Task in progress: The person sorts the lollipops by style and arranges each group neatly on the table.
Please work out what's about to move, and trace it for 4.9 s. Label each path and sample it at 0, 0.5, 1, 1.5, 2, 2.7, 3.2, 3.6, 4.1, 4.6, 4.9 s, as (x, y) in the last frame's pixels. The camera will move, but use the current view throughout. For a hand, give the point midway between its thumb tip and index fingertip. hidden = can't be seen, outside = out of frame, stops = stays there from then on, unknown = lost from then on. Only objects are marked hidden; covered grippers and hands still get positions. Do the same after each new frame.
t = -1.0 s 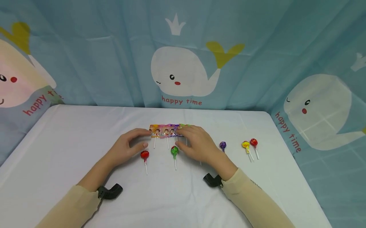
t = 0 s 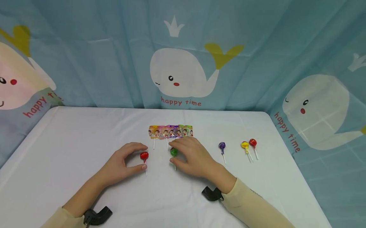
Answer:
left hand: (142, 159) (143, 165) (142, 166) (143, 167) (147, 164) stops
right hand: (166, 153) (168, 160) (168, 159) (167, 159) (166, 160) (166, 159) (167, 160) stops

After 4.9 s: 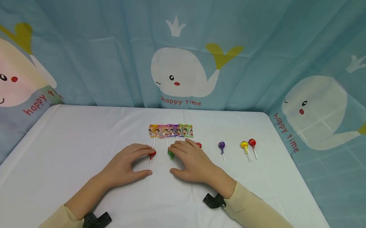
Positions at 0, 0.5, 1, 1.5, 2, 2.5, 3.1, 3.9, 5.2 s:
green round lollipop: (171, 155) (167, 155) (164, 156) (160, 156) stops

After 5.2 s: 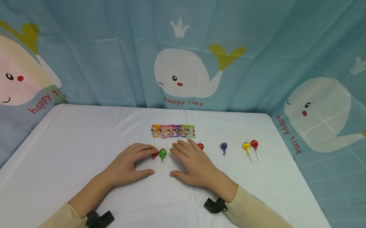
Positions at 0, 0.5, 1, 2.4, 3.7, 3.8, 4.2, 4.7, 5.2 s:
right hand: (166, 162) (167, 163) (172, 163) (190, 158) (195, 156) stops

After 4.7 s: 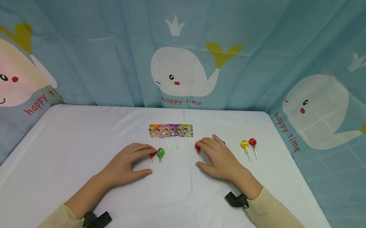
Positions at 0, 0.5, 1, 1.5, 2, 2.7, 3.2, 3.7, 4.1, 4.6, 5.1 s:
red round lollipop: (198, 149) (198, 149) (196, 149) (192, 149) (188, 149) (184, 149) (180, 151) (174, 152) (171, 153) stops
right hand: (193, 155) (192, 154) (190, 154) (187, 155) (183, 155) (178, 155) (174, 157) (169, 159) (165, 160) (163, 162) (162, 163)

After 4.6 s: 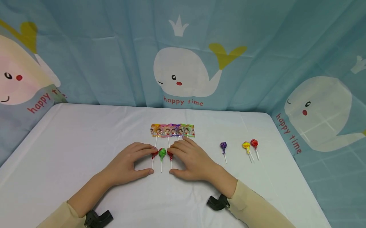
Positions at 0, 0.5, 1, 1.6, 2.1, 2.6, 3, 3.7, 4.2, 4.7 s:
right hand: (165, 162) (164, 163) (164, 163) (164, 162) (167, 161) (171, 161) (173, 161) (178, 159) (186, 157) (194, 157)

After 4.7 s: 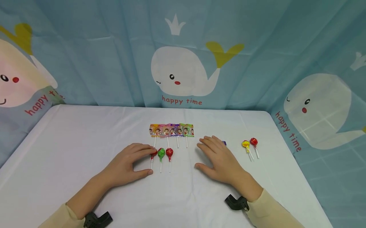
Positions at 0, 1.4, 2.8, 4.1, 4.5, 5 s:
right hand: (193, 156) (217, 154) stops

